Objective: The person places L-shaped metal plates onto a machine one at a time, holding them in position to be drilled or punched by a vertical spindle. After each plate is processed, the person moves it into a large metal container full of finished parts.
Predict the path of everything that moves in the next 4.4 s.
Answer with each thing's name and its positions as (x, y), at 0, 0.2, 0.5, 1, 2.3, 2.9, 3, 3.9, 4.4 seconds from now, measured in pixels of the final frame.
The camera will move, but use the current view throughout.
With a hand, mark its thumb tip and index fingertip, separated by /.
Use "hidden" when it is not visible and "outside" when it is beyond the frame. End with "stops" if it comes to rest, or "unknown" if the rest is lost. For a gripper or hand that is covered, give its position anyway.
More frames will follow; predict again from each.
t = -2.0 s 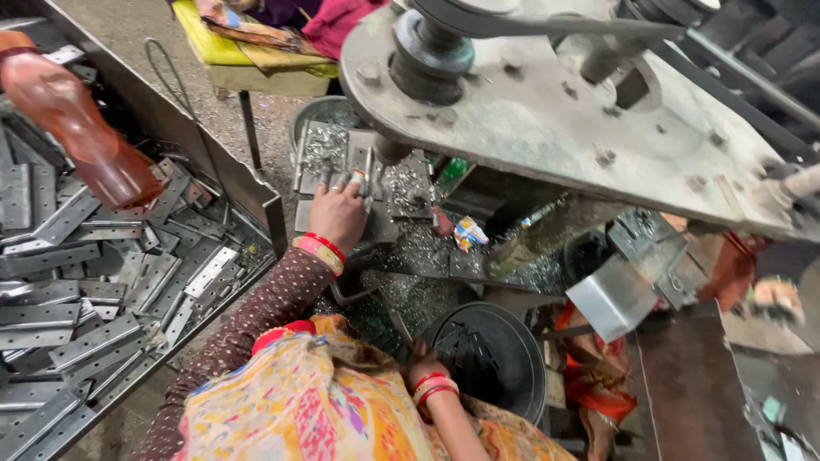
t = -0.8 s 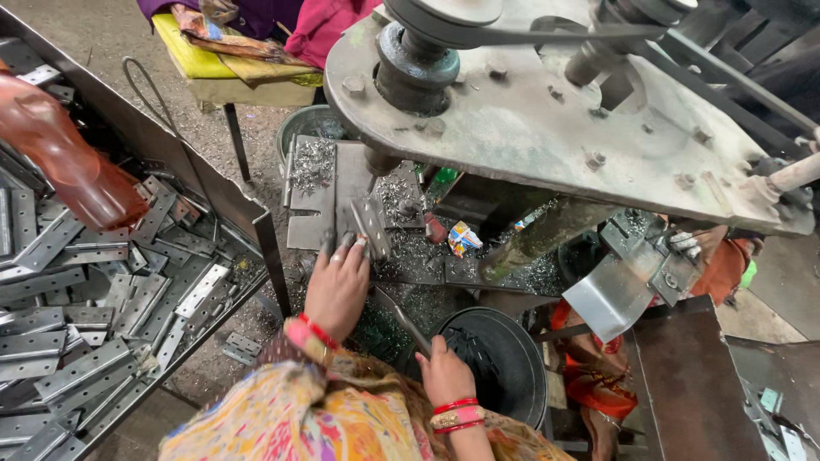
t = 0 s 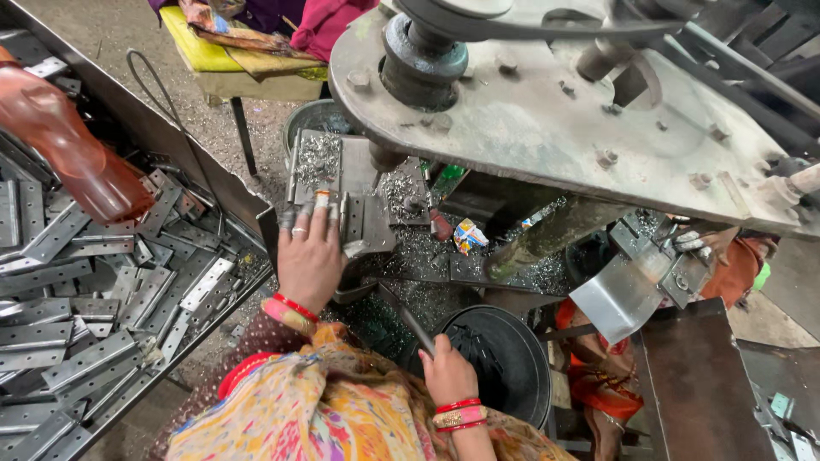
perforated steel hinge plate: (347, 220) (361, 223) (357, 207) (360, 208) (359, 193) (354, 176) (355, 175) (358, 173) (350, 164)
left hand: (348, 249)/(335, 215) (356, 253)/(348, 229) (358, 232)/(348, 217) (357, 238)/(349, 229) (358, 225)/(350, 220) (355, 219)/(349, 217) (355, 221)/(349, 220) (357, 216)/(352, 214) (356, 213)/(353, 217)
right hand: (422, 352)/(438, 347) (419, 351)/(436, 345) (422, 351)/(436, 352) (413, 361)/(437, 348) (414, 367)/(426, 345) (409, 366)/(423, 343) (411, 364)/(421, 343) (409, 371)/(434, 353) (407, 374)/(426, 360)

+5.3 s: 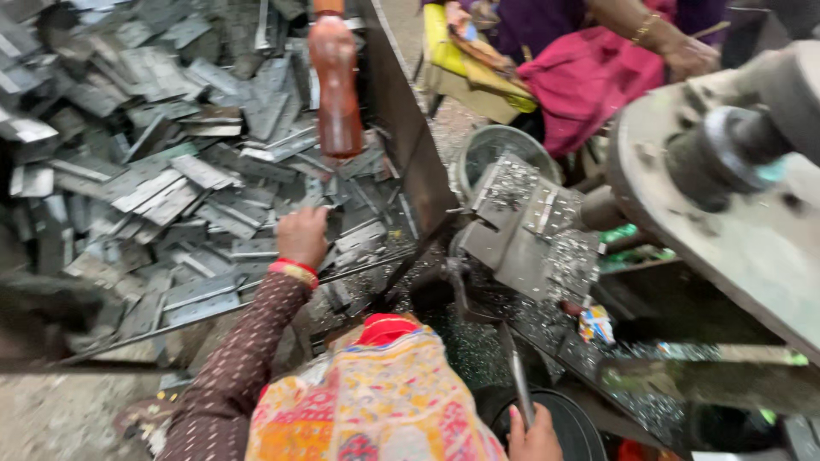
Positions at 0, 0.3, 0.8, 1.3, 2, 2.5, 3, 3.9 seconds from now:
perforated steel hinge plate: (550, 211) (550, 211) (550, 211) (553, 202) (558, 194) (556, 185) hidden hidden
perforated steel hinge plate: (314, 200) (438, 216) (534, 281) (534, 248) (542, 239) (542, 229) (544, 231) (545, 270)
bent metal drill press lever: (515, 365) (514, 375) (516, 376) (486, 375) (485, 376) (508, 370) (492, 378) (514, 378)
left hand: (318, 225)/(324, 212) (404, 228)/(424, 207) (516, 313)/(514, 291) (516, 277)/(515, 264) (524, 269)/(525, 258) (522, 258)/(519, 255) (520, 263)/(517, 255) (525, 307)/(523, 295)
right hand: (513, 409)/(530, 405) (515, 411)/(530, 410) (516, 417)/(532, 414) (477, 415)/(502, 410) (475, 419)/(499, 413) (497, 418)/(523, 421) (484, 427)/(503, 422) (509, 415)/(531, 419)

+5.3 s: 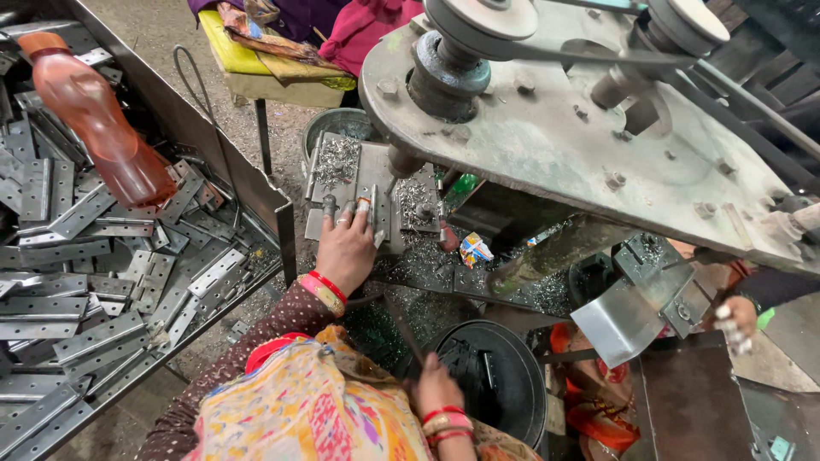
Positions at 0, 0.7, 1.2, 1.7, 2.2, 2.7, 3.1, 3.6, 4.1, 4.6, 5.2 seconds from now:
perforated steel hinge plate: (374, 211) (372, 216) (371, 220) (372, 215) (375, 198) (377, 201) (377, 204) (377, 181) (377, 173) stops
bent metal drill press lever: (406, 334) (404, 337) (413, 329) (400, 344) (405, 335) (407, 336) (406, 346) (403, 333) (408, 335) (425, 328) (419, 315)
left hand: (370, 242)/(367, 224) (367, 247)/(364, 230) (363, 249)/(361, 234) (364, 246)/(362, 234) (368, 227)/(366, 218) (371, 233)/(368, 224) (370, 236)/(366, 229) (371, 217)/(367, 218) (374, 211)/(370, 206) (348, 270)/(341, 260) (154, 269)/(126, 250)
right hand: (411, 375)/(433, 359) (404, 384)/(427, 364) (412, 377)/(439, 357) (405, 387)/(425, 362) (423, 373)/(430, 363) (412, 369)/(430, 358) (411, 376)/(423, 365) (414, 363)/(424, 350) (408, 378)/(431, 365) (420, 358)/(437, 347) (431, 351)/(448, 340)

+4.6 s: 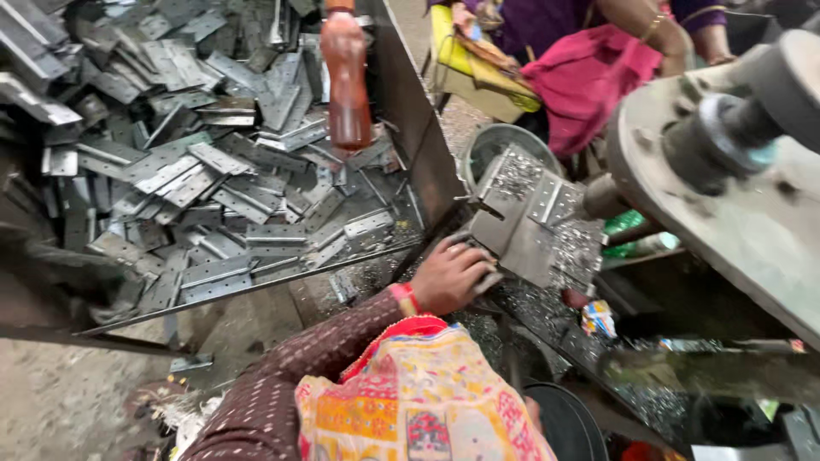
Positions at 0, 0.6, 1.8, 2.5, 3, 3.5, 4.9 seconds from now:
perforated steel hinge plate: (552, 201) (552, 201) (552, 201) (550, 190) (551, 179) (545, 183) hidden
perforated steel hinge plate: hidden (317, 190) (526, 263) (532, 235) (535, 222) (530, 225) (541, 212)
bent metal drill press lever: (511, 365) (516, 351) (515, 364) (480, 365) (501, 354) (497, 361) (507, 358)
left hand: (493, 281)/(491, 269) (322, 199)/(312, 176) (501, 299)/(513, 262) (517, 261)/(514, 251) (517, 249)/(513, 243) stops
right hand: (495, 391)/(514, 390) (515, 391)/(534, 391) (515, 396)/(529, 395) (468, 391)/(495, 385) (494, 399)/(507, 403) (484, 398)/(508, 401) (488, 397)/(520, 403)

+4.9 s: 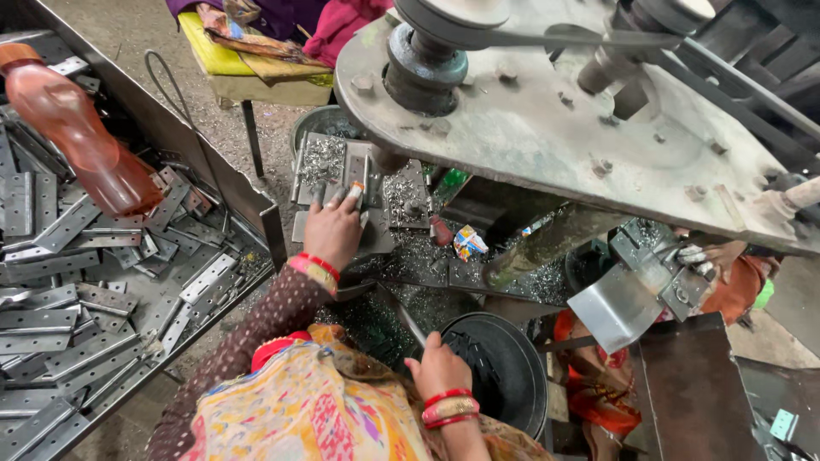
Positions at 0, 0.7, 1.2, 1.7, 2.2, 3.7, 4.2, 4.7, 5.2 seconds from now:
perforated steel hinge plate: (364, 179) (368, 182) (385, 250) (358, 216) (366, 203) (368, 176) (367, 174) (366, 175) (362, 160)
left hand: (360, 219)/(354, 222) (367, 220)/(362, 223) (377, 257)/(380, 245) (354, 251)/(348, 218) (364, 233)/(358, 219) (365, 207)/(358, 203) (362, 218)/(357, 213) (359, 221)/(354, 222) (363, 203)/(359, 206)
right hand: (407, 361)/(435, 350) (417, 361)/(439, 354) (420, 348)/(440, 347) (418, 350)/(438, 348) (417, 360)/(436, 349) (412, 361)/(428, 347) (410, 360)/(436, 343) (407, 375)/(423, 358) (416, 348)/(431, 356)

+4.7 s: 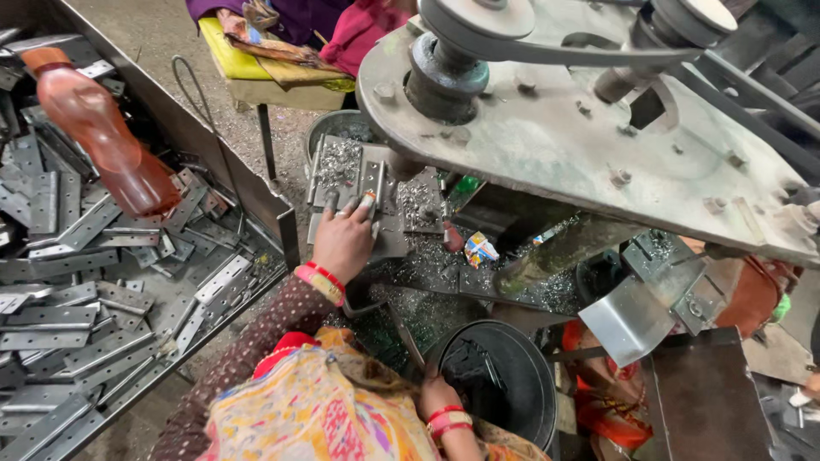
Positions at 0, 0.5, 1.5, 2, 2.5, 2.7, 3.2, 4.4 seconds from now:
perforated steel hinge plate: hidden hidden (53, 314) (78, 310) (98, 296) (100, 300) (165, 251) (384, 225)
bent metal drill press lever: (407, 339) (407, 339) (429, 314) (428, 314) (431, 314) (428, 316) (431, 327) (428, 332)
left hand: (371, 232)/(366, 233) (375, 215)/(370, 217) (111, 325)/(29, 312) (121, 330)/(97, 311) (151, 307)/(114, 287) (135, 308)/(118, 287) (180, 266)/(171, 244) (386, 249)/(380, 233)
right hand: (417, 387)/(434, 370) (426, 359)/(441, 367) (439, 345)/(457, 341) (444, 351)/(458, 346) (448, 353)/(463, 349) (446, 355)/(462, 351) (441, 358)/(457, 355) (438, 364)/(457, 360)

